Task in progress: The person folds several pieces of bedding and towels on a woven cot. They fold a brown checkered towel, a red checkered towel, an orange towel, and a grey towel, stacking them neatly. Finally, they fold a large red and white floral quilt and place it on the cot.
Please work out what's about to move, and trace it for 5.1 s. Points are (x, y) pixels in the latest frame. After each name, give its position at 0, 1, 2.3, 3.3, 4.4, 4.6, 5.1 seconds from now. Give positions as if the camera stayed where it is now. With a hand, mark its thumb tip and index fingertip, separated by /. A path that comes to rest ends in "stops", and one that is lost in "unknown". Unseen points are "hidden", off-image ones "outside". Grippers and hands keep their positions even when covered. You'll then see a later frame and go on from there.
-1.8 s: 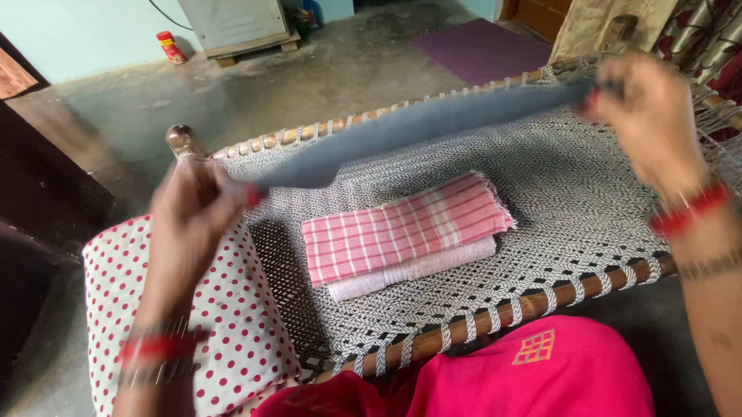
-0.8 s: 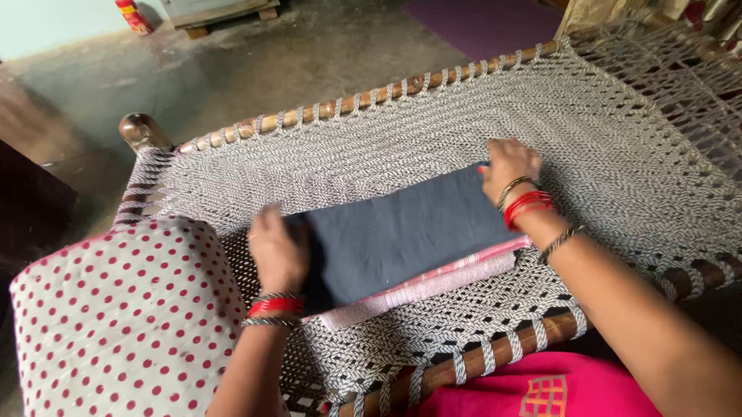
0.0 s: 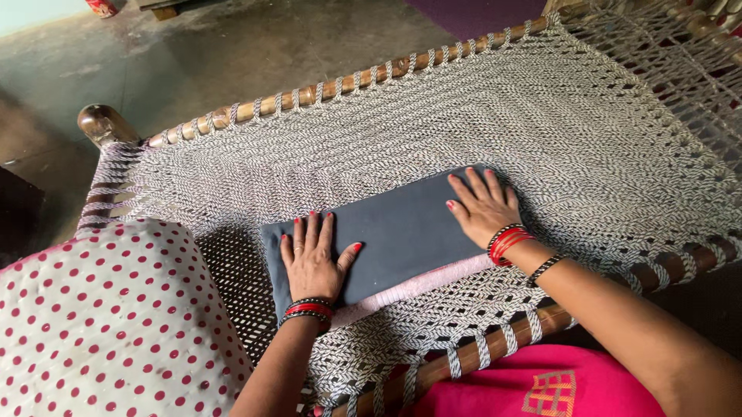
red and white floral polka-dot quilt: (116, 324) (116, 324) (116, 324) (116, 324) (257, 296) (294, 264) (304, 260)
left hand: (360, 245)/(326, 213) (309, 251)/(306, 258) unknown
right hand: (450, 205)/(454, 177) (480, 210)/(474, 214) unknown

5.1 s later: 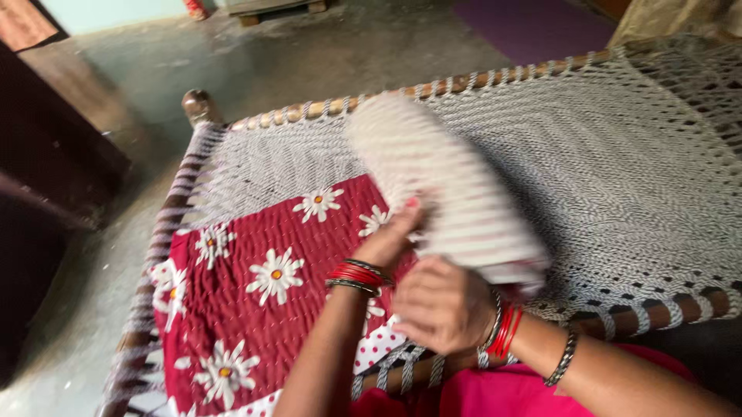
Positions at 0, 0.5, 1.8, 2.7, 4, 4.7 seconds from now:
red and white floral polka-dot quilt: (348, 249) (393, 233) (463, 220) (497, 220) (444, 238) (415, 251)
left hand: (408, 203)/(423, 196) (411, 313)/(399, 264) (350, 311)/(353, 264) (310, 301)/(299, 281) (249, 318)/(184, 318) (113, 316)/(96, 309)
right hand: (406, 322)/(404, 304) (601, 215)/(618, 188) (617, 223)/(618, 214) (697, 234)/(702, 216) (592, 281)/(581, 242) (596, 278)/(573, 253)

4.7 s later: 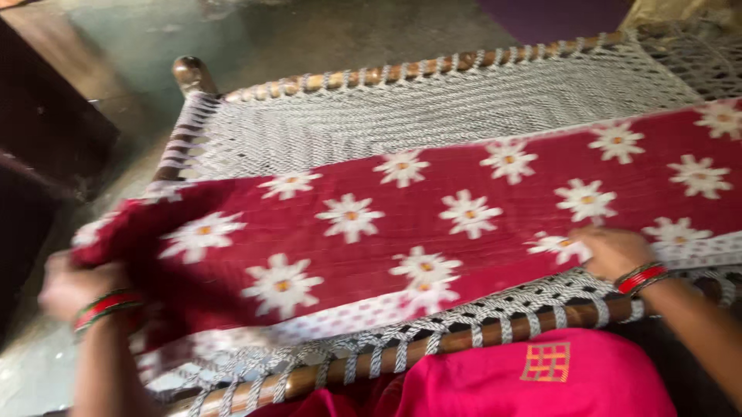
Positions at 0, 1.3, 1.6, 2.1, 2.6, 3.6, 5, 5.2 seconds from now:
red and white floral polka-dot quilt: (412, 226) (567, 202) (581, 199) (571, 205) (595, 200) (562, 165) (423, 199) (424, 200)
left hand: (108, 277)/(90, 270) (550, 295)/(562, 284) (560, 293)/(568, 281) (562, 286)/(564, 278) (555, 262)/(550, 251) (406, 122)/(413, 86) (336, 217)/(323, 188) (368, 244)/(355, 214)
right hand: (593, 261)/(572, 235) outside outside outside outside (530, 62)/(530, 35) (527, 245)/(523, 232) (518, 242)/(512, 222)

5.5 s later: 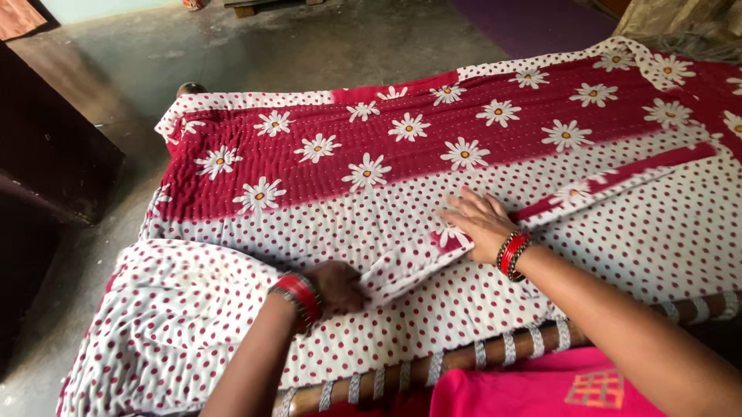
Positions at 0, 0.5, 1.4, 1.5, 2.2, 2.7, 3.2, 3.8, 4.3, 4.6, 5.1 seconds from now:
red and white floral polka-dot quilt: (406, 214) (430, 215) (441, 200) (441, 200) (437, 201) (433, 201) (438, 204) (431, 208) (436, 209) (432, 205) (426, 201)
left hand: (353, 303)/(352, 287) (364, 287)/(358, 244) (236, 239)/(212, 221) (266, 246)/(230, 215) (428, 290)/(428, 272) (420, 302)/(421, 276) (411, 292)/(418, 277) (424, 277)/(432, 262) (406, 228)/(418, 223) (334, 214)/(342, 196) (272, 259)/(231, 244)
right hand: (472, 255)/(446, 216) (576, 238)/(578, 215) (523, 251)/(524, 236) (512, 246)/(513, 235) (528, 220)/(533, 189) (540, 211)/(541, 210) (620, 159)/(609, 143) (509, 274)/(466, 260) (494, 275)/(494, 254) (532, 247)/(535, 212) (646, 177)/(668, 146)

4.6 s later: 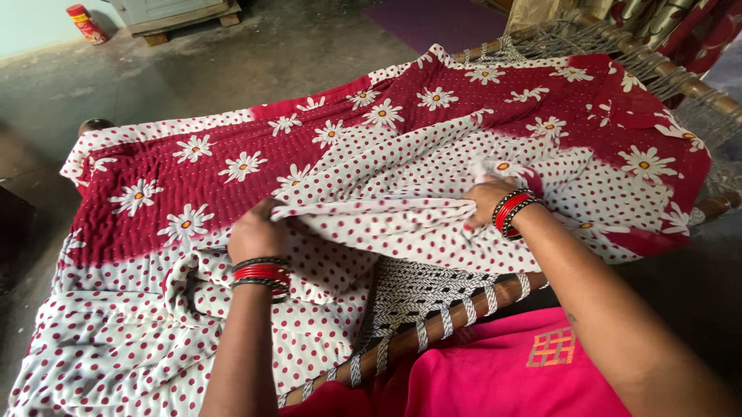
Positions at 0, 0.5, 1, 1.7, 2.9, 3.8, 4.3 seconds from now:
red and white floral polka-dot quilt: (371, 203) (366, 200) (364, 215) (367, 217) (368, 212) (358, 221) (347, 218)
left hand: (275, 224)/(282, 206) (221, 282)/(173, 273) (446, 294)/(460, 261) (305, 278)/(285, 273) (298, 265)/(300, 259) (345, 340)/(348, 289) (164, 248)/(151, 247)
right hand: (468, 229)/(467, 197) (549, 152)/(561, 123) (467, 211)/(447, 190) (472, 195)/(467, 177) (466, 196)/(460, 178) (438, 244)/(411, 199) (473, 175)/(467, 148)

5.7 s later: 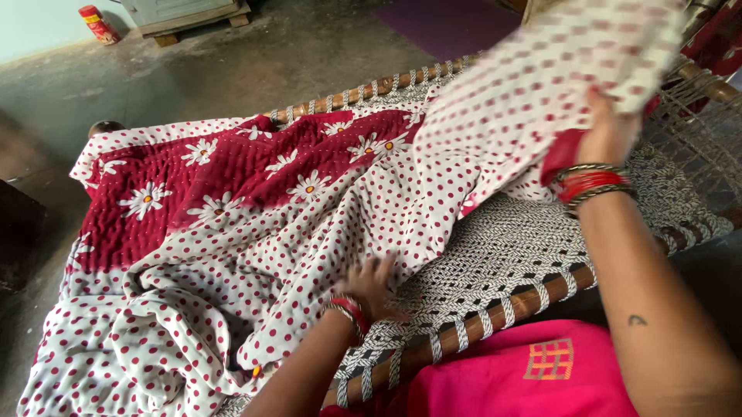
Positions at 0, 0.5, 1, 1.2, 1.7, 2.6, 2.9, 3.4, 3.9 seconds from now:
red and white floral polka-dot quilt: (342, 214) (342, 220) (333, 215) (334, 216) (339, 223) (336, 227) (332, 235) (324, 250) (296, 261)
left hand: (392, 301)/(386, 247) (325, 283)/(324, 275) (343, 219)/(359, 218) (323, 207)/(332, 214) (389, 256)/(380, 231) (389, 247)/(371, 231) (457, 331)/(468, 307) (291, 241)/(296, 236) outside
right hand: (585, 96)/(608, 87) (719, 106)/(727, 98) (354, 244)/(343, 204) (383, 224)/(370, 209) (450, 184)/(466, 184) (454, 328)/(438, 330) (406, 221)/(405, 216) (354, 244)/(351, 225) (343, 273)/(326, 241)

